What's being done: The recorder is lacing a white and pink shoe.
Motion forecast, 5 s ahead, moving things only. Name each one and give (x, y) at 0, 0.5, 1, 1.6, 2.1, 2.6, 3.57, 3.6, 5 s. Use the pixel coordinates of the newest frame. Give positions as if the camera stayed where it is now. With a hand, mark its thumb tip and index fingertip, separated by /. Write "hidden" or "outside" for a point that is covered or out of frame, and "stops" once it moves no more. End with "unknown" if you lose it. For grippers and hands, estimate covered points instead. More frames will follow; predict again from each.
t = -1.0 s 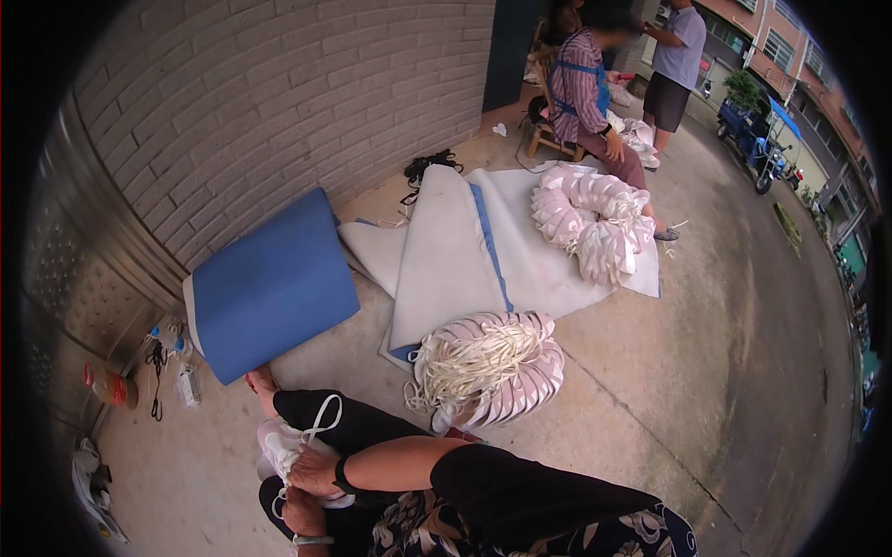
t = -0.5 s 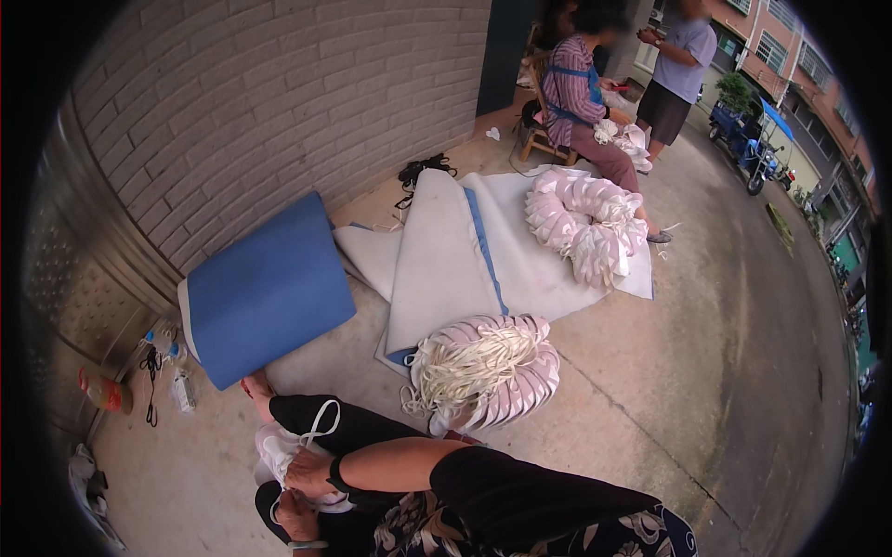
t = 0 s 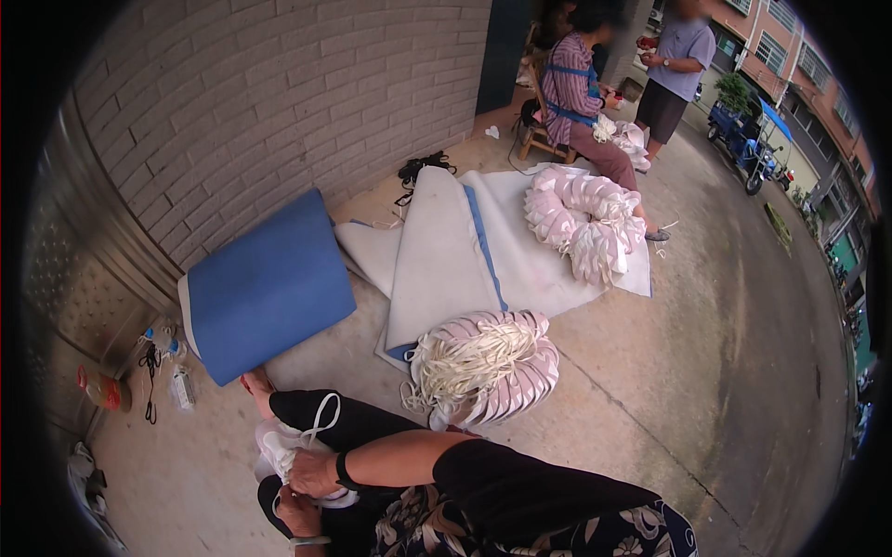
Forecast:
white and pink shoe: (288, 455) (289, 454) (298, 462) (305, 469) (304, 467) stops
white shoelace: (308, 434) (307, 435) (307, 435) (322, 454) (313, 449) (315, 448) (314, 440) stops
left hand: (299, 488)/(294, 489) (297, 490)/(292, 489) (300, 491)/(292, 489) (303, 497)/(295, 492) (291, 490)/(280, 482) (297, 494)/(291, 491) (297, 517)/(263, 499) (299, 518)/(262, 500) unknown
right hand: (307, 489)/(309, 483) (307, 491)/(309, 485) (311, 473)/(316, 471) (396, 398)/(400, 395) (335, 463)/(320, 437) (351, 461)/(321, 439) (347, 453)/(321, 393) (344, 452)/(320, 392) (321, 431)/(321, 391)

